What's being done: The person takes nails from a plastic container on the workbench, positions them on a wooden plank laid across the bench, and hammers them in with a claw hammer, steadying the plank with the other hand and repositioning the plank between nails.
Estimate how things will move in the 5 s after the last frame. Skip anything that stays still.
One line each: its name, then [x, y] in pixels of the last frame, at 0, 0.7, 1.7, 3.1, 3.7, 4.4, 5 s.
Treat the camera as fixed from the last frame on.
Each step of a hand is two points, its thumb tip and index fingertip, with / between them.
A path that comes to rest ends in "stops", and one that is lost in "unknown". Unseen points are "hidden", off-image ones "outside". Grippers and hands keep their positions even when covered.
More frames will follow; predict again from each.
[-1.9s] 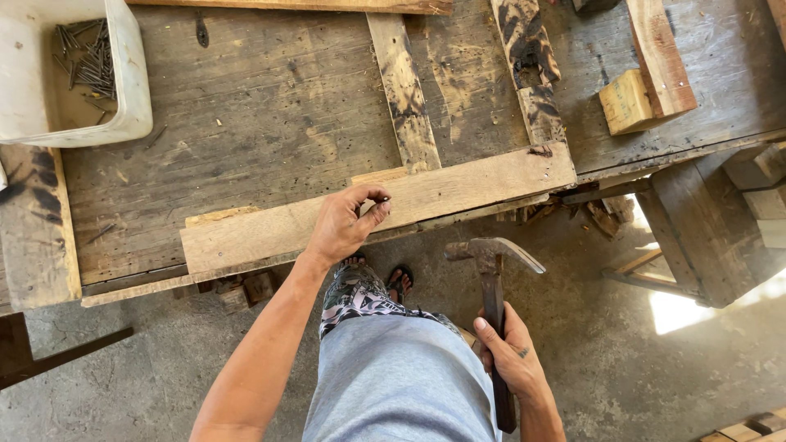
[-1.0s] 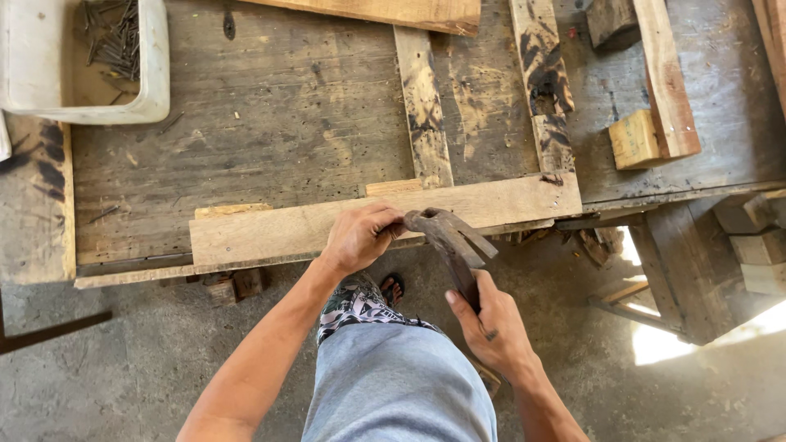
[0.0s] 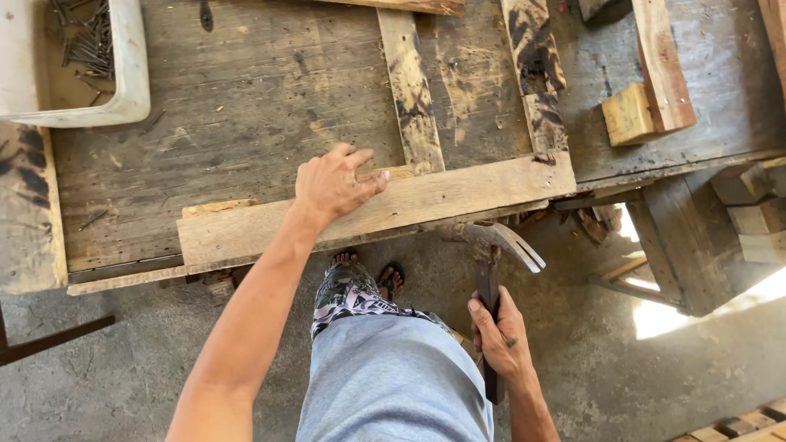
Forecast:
claw hammer: [489, 280] [488, 298] [462, 269] [479, 272] [499, 281] [492, 258] [465, 248]
left hand: [384, 182]/[370, 163] [393, 192]/[377, 179] [394, 191]/[373, 184] [395, 192]/[373, 182] [393, 189]/[372, 183] [393, 185]/[366, 184] [395, 185]/[363, 181]
right hand: [472, 302]/[475, 303] [476, 315]/[477, 318] [457, 267]/[449, 272] [469, 282]/[467, 289] [481, 308]/[484, 305] [472, 292]/[480, 287] [449, 277]/[463, 266]

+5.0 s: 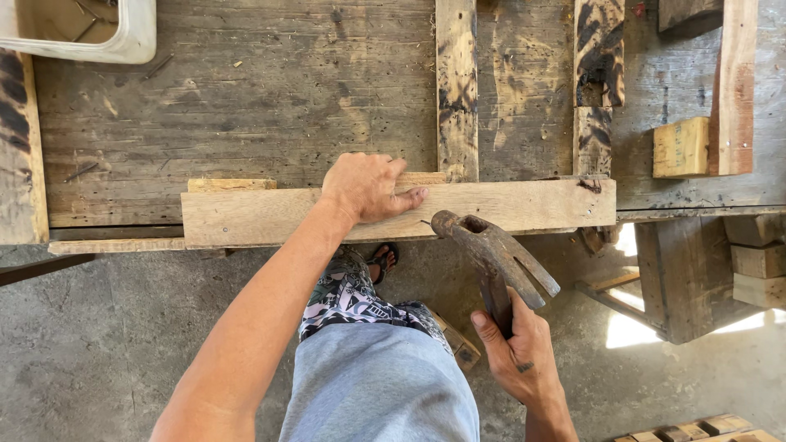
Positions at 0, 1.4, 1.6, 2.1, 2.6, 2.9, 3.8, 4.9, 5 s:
claw hammer: [495, 280] [513, 277] [502, 276] [509, 279] [484, 269] [494, 277] [619, 337] [486, 274] [493, 281]
right hand: [474, 310]/[488, 296] [485, 310]/[494, 302] [478, 310]/[488, 303] [484, 312]/[496, 305] [473, 297]/[489, 303] [475, 309]/[485, 309] [540, 345]/[544, 335] [469, 298]/[484, 302] [473, 306]/[483, 306]

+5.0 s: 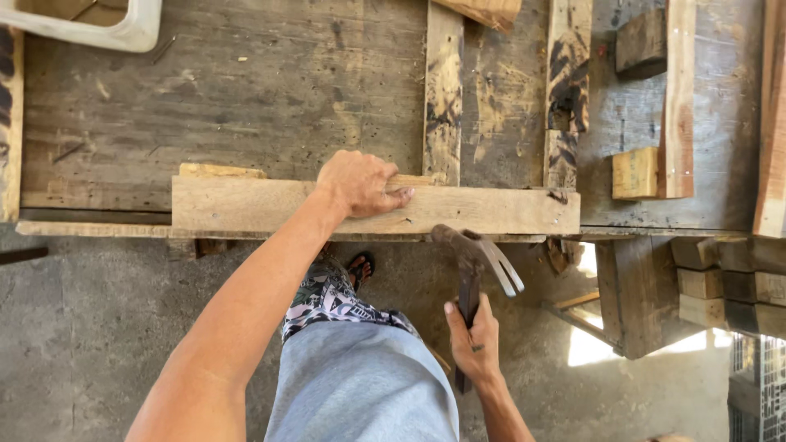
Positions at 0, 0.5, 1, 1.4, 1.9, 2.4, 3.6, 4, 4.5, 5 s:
claw hammer: [469, 282] [443, 306] [407, 348] [381, 363] [380, 356] [415, 363] [505, 210] [434, 229] [481, 241] [446, 219]
left hand: [413, 194]/[376, 189] [405, 183]/[400, 177] [399, 189]/[400, 176] [404, 195]/[409, 180] [386, 183]/[388, 168] [323, 190]/[330, 183] [360, 189]/[347, 188] stops
right hand: [450, 306]/[459, 307] [428, 325]/[440, 328] [388, 356]/[393, 361] [360, 371]/[362, 372] [361, 359]/[366, 357] [389, 397]/[426, 351] [521, 182]/[520, 198] [391, 214]/[412, 239] [477, 230]/[472, 245] [428, 190]/[436, 203]

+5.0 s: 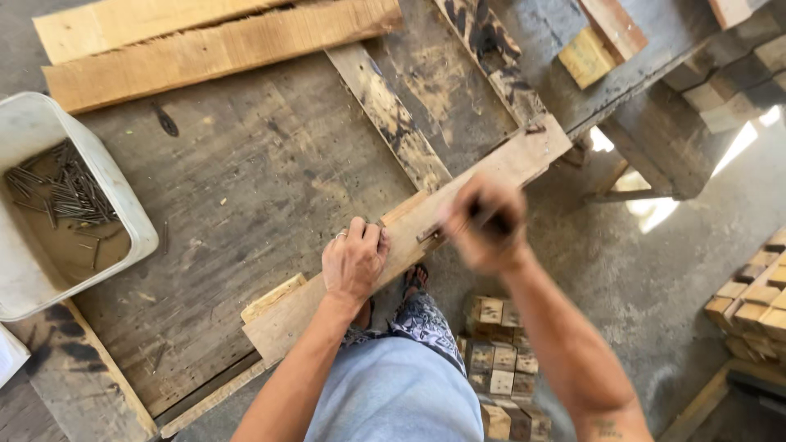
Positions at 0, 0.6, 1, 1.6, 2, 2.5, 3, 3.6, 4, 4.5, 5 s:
claw hammer: [473, 223] [536, 207] [539, 207] [483, 220] [484, 238] [460, 262] [464, 260] [487, 230] [516, 186] [591, 171] [561, 204]
left hand: [384, 231]/[373, 239] [386, 231]/[375, 239] [387, 230]/[375, 239] [389, 227]/[378, 236] [389, 225]/[378, 234] [389, 225]/[378, 234] [390, 226]/[376, 231] [387, 220]/[376, 229] [386, 221]/[376, 229] [393, 225]/[385, 216] [378, 236]/[377, 228]
right hand: [445, 211]/[457, 217] [465, 221]/[476, 221] [465, 216]/[472, 210] [474, 200]/[486, 187] [459, 213]/[475, 207] [448, 285]/[442, 259] [441, 247]/[436, 214] [464, 217]/[464, 195] [481, 194]/[480, 184] [582, 181]/[584, 159] [591, 201]/[565, 198]

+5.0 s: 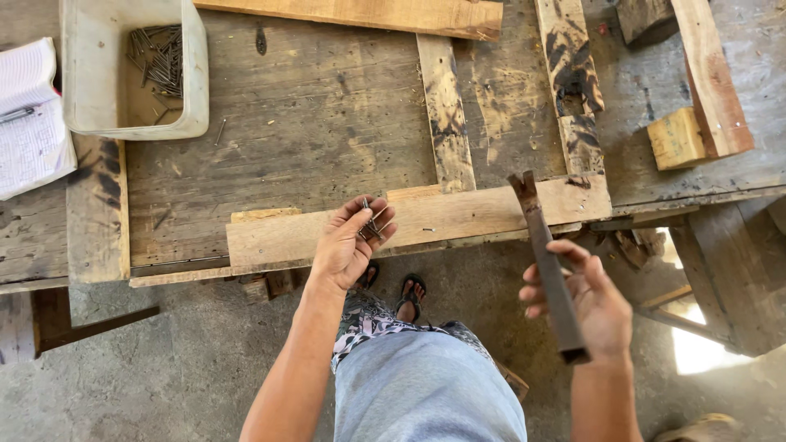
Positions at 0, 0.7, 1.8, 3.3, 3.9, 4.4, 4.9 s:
claw hammer: [544, 255] [502, 276] [499, 272] [500, 276] [500, 273] [500, 272] [520, 284]
steel nail: hidden hidden [388, 179] [375, 216] [375, 216] [376, 210] [386, 210]
handful of nails: [371, 225] [365, 204] [366, 195] [345, 239] [341, 209] [348, 209] [397, 186]
left hand: [366, 210]/[368, 202] [385, 208]/[377, 195] [386, 190]/[388, 185] [343, 227]/[354, 212] [331, 193]/[340, 184] [362, 198]/[358, 207] [408, 193]/[406, 180]
right hand: [575, 266]/[550, 252] [483, 304]/[496, 272] [476, 298]/[488, 273] [479, 299]/[483, 277] [481, 297]/[487, 276] [482, 298]/[497, 273] [498, 301]/[507, 280]

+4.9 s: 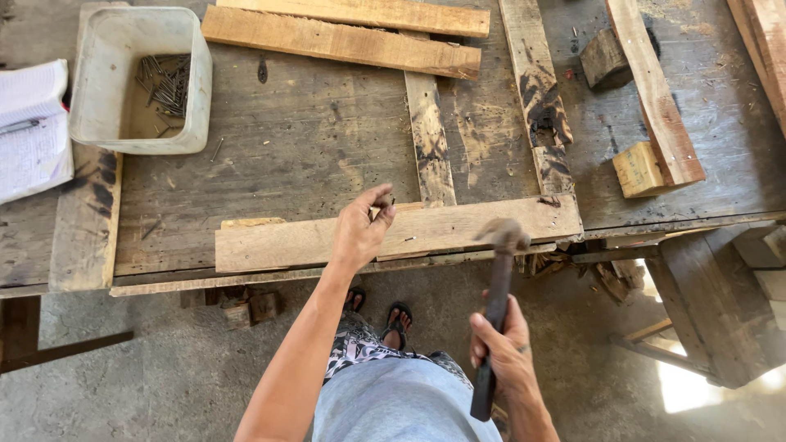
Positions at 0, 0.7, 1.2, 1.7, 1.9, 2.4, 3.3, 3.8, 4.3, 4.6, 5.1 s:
claw hammer: [497, 298] [464, 235] [537, 209] [513, 268] [527, 293] [627, 295] [554, 283] [566, 308] [552, 300] [542, 306] [537, 306]
steel nail: [370, 224] [384, 224] [387, 223] [400, 218] stops
handful of nails: [382, 203] [396, 218] [400, 219] hidden hidden hidden hidden hidden hidden hidden hidden
left hand: [392, 209]/[391, 198] [403, 215]/[401, 209] [404, 219]/[403, 214] [401, 237]/[390, 205] [383, 273]/[369, 207] [379, 273]/[373, 215] [406, 207]/[394, 194] [409, 213]/[400, 219] [368, 214]/[359, 199] [391, 223]/[379, 201] [402, 223]/[390, 213]
right hand: [476, 314]/[485, 295] [463, 274]/[475, 243] [493, 254]/[508, 234] [502, 287]/[504, 273] [517, 313]/[518, 296] [606, 317]/[608, 299] [539, 302]/[546, 283] [549, 326]/[556, 310] [538, 321]/[546, 302] [528, 324]/[534, 305] [519, 325]/[530, 308]

